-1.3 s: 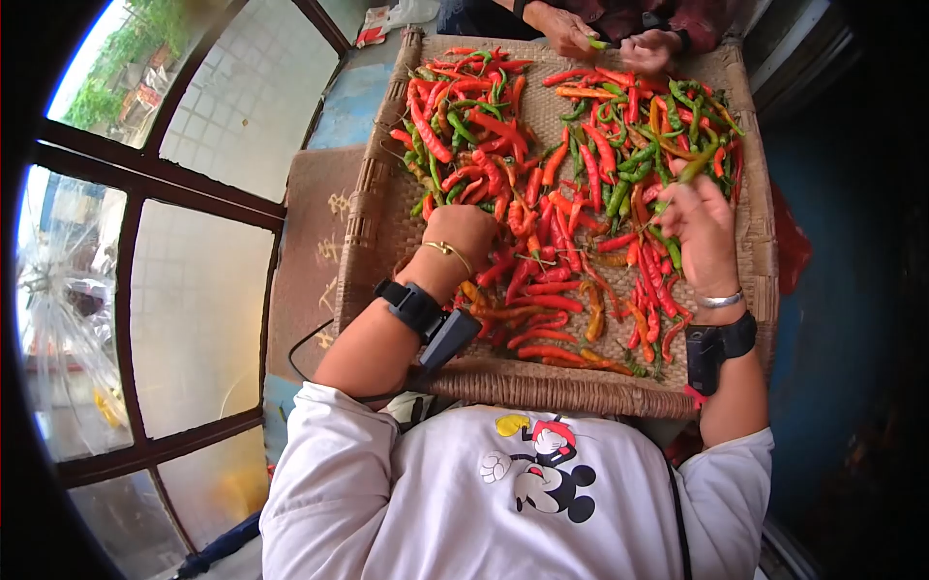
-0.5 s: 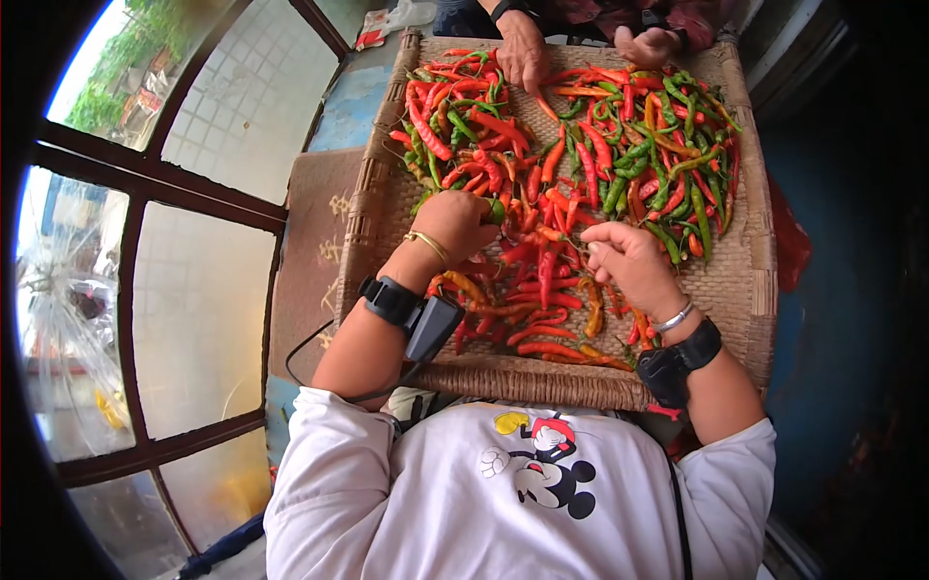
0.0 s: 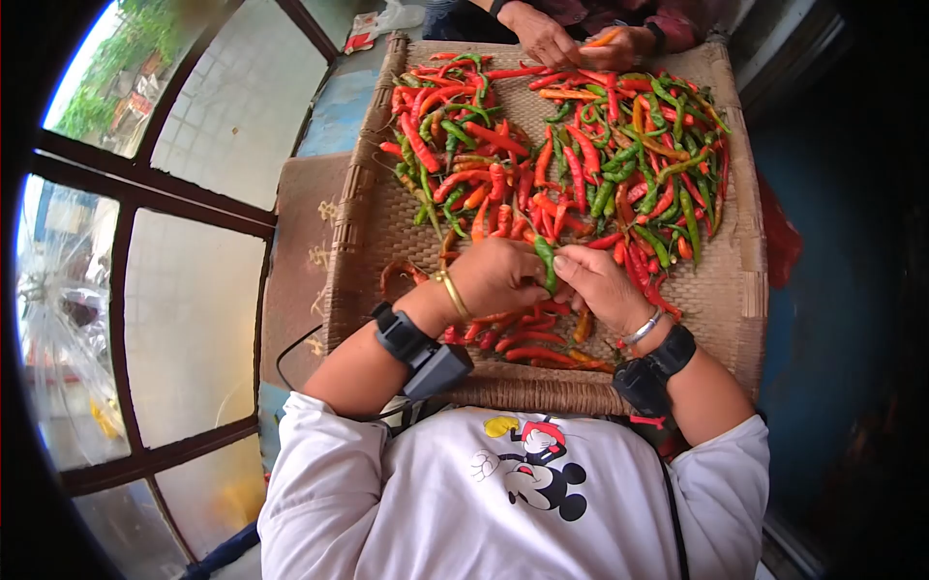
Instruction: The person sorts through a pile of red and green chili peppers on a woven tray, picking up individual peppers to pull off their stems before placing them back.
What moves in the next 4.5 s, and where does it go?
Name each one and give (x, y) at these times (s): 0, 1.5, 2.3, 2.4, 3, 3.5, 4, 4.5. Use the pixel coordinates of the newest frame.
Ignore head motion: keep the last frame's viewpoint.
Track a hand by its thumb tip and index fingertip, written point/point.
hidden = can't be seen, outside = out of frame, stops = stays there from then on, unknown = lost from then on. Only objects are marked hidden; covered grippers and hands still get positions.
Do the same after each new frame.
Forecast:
curved green chili pepper: (546, 261) (698, 190) (686, 193) (684, 193) (675, 196) stops
small green chili pepper: hidden (736, 161) (640, 217) (655, 186) hidden hidden hidden hidden
long light green chili pepper: hidden hidden hidden hidden hidden hidden (539, 247) (578, 244)
left hand: (541, 296)/(541, 286) (536, 241)/(542, 242) (526, 225)/(527, 232) (518, 217)/(521, 223) (471, 203)/(466, 200) (452, 235)/(457, 232) (541, 261)/(540, 248) (531, 247)/(530, 231)
right hand: (557, 262)/(549, 269) (733, 158)/(716, 165) (634, 220)/(632, 217) (663, 193)/(665, 185) (588, 248)/(589, 240) (563, 271)/(563, 264) (549, 274)/(552, 254) (596, 222)/(584, 233)

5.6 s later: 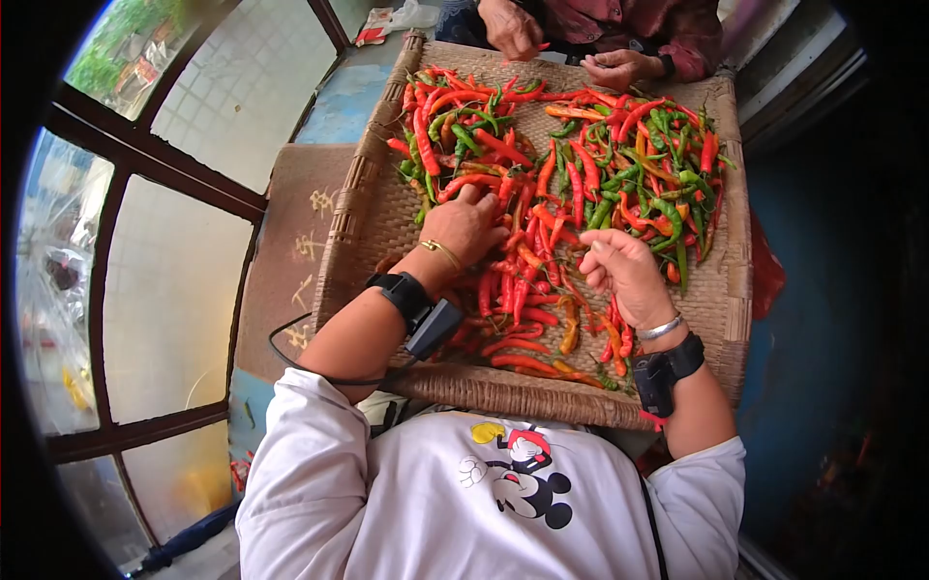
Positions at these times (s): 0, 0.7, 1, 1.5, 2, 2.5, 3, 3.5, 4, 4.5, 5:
wrinkled red chili pepper: hidden (561, 228) (579, 244) (695, 186) (685, 203) stops
plump red chili pepper: hidden hidden hidden hidden (539, 275) (539, 275) (540, 278) (562, 256) hidden hidden hidden
left hand: (500, 229)/(490, 207) (533, 256)/(533, 236) (545, 272)/(551, 253) (531, 259)/(533, 252) (513, 304)/(513, 298) (508, 309)/(499, 287) (499, 288)/(490, 275) (536, 273)/(526, 257) (503, 203)/(501, 205) (443, 191)/(433, 177) (452, 178)/(436, 169)
right hand: (599, 241)/(584, 238) (558, 272)/(551, 267) (572, 249)/(568, 258) (712, 191)/(685, 193) (576, 279)/(571, 273) (557, 315)/(547, 292) (564, 274)/(570, 267) (579, 267)/(590, 263) (702, 193)/(694, 180) (577, 255)/(570, 248) (561, 272)/(556, 266)

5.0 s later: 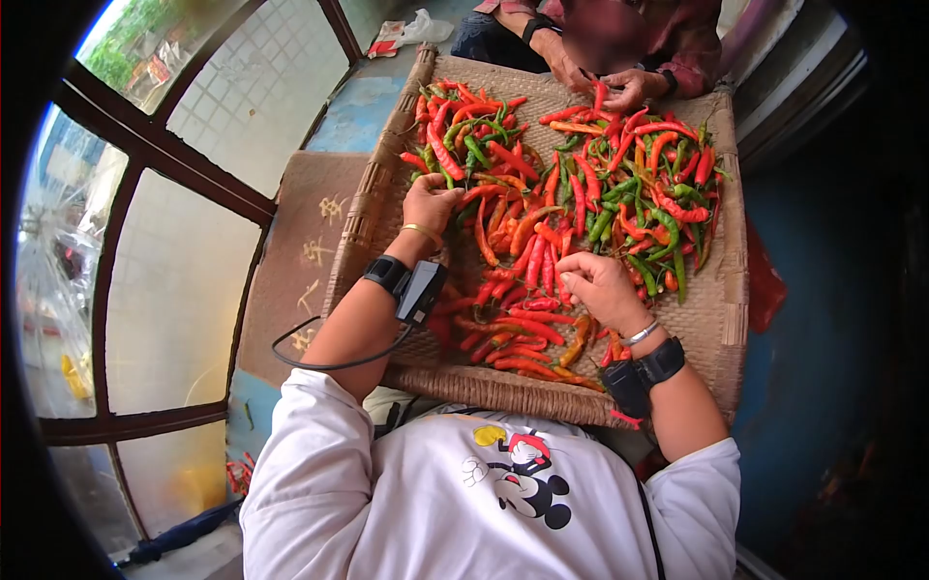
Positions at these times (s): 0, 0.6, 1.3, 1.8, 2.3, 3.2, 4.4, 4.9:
slender green chili pepper: (440, 184) (582, 241) hidden hidden hidden hidden hidden hidden
bent green chili pepper: hidden hidden hidden (491, 220) (540, 250) (695, 161) (679, 162) hidden
yellow-green chili pepper: hidden hidden hidden hidden hidden hidden (541, 226) (631, 201)
left hand: (462, 186)/(446, 178) (548, 279)/(551, 265) (470, 220)/(460, 209) (494, 227)/(488, 216) (529, 235)/(531, 244) (511, 224)/(509, 228) (536, 255)/(532, 260) (463, 174)/(466, 168)
right hand: (564, 276)/(559, 271) (568, 254)/(558, 264) (625, 225)/(610, 223) (561, 272)/(555, 259) (553, 274)/(553, 254) (700, 183)/(682, 178) (535, 287)/(542, 289) (651, 202)/(645, 192)

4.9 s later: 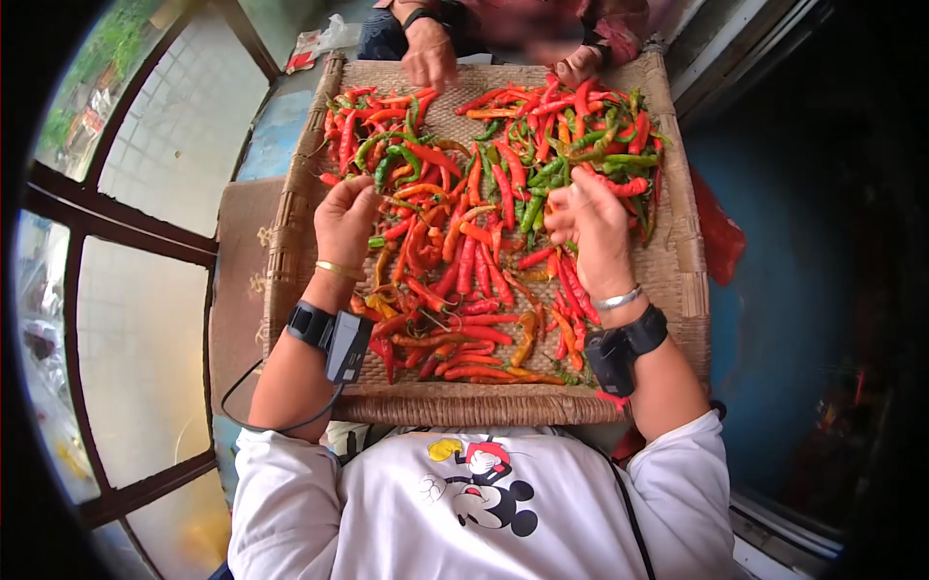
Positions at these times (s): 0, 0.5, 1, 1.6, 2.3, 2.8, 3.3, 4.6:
large green chili pepper: hidden hidden (374, 237) (470, 249) (587, 179) (598, 128) stops
short pale green chili pepper: hidden hidden hidden hidden hidden (388, 181) (488, 243) hidden
left hand: (372, 189)/(375, 182) (362, 217)/(350, 196) (370, 217)/(367, 213) (412, 219)/(406, 221) (386, 221)/(379, 204) (393, 209)/(394, 203) (479, 287)/(476, 277) (442, 353)/(456, 326)
right hand: (576, 185)/(571, 173) (493, 267)/(483, 261) (488, 272)/(479, 266) (474, 275)/(465, 265) (569, 192)/(557, 177) (542, 221)/(522, 214) (490, 259)/(495, 275) unknown

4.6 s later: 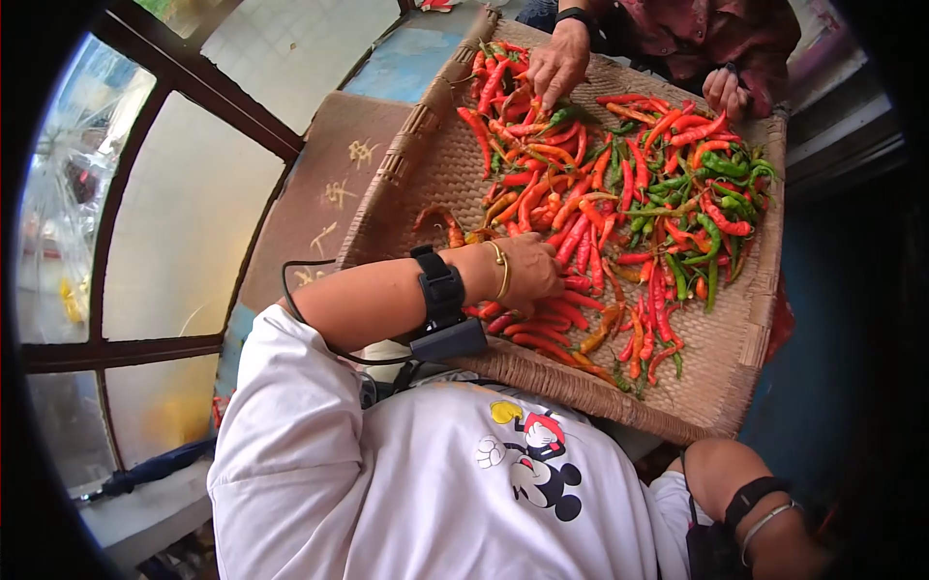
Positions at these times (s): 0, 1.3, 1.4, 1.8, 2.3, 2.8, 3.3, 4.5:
long orange chili pepper: hidden hidden hidden hidden (635, 325) (661, 297) (634, 256) (735, 195)
left hand: (524, 313)/(546, 293) (571, 266)/(563, 252) (569, 277)/(565, 258) (565, 273)/(569, 259) (565, 296)/(570, 284) (588, 308)/(593, 294) (606, 297)/(608, 292) (579, 295)/(579, 287)

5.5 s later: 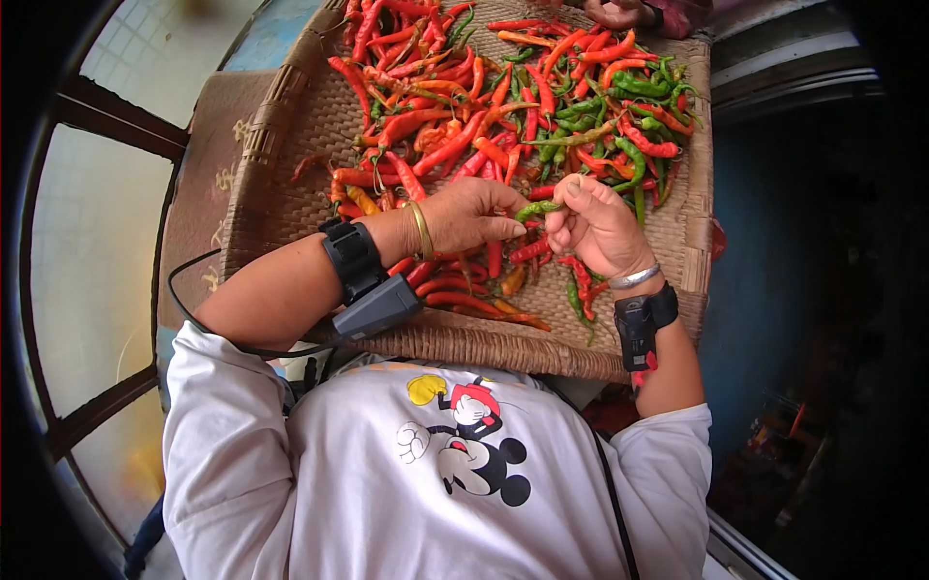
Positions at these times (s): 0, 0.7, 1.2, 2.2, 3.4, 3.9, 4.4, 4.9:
red chili pepper: (531, 249) (531, 249) (537, 251) (571, 188) (668, 106) stops
slender red chili pepper: hidden hidden hidden hidden (593, 197) (566, 188) (680, 118) (680, 118)
left hand: (521, 231)/(522, 223) (511, 221)/(513, 220) (502, 229)/(505, 228) (522, 194)/(531, 203) (494, 247)/(508, 231) (521, 240)/(521, 228) (506, 223)/(511, 219) (506, 226)/(511, 218)
right hand: (572, 185)/(560, 196) (691, 152)/(669, 141) (549, 255)/(550, 242) (572, 216)/(580, 222) (585, 215)/(598, 221) (573, 180)/(560, 189) (566, 221)/(556, 197) (554, 205)/(562, 203)

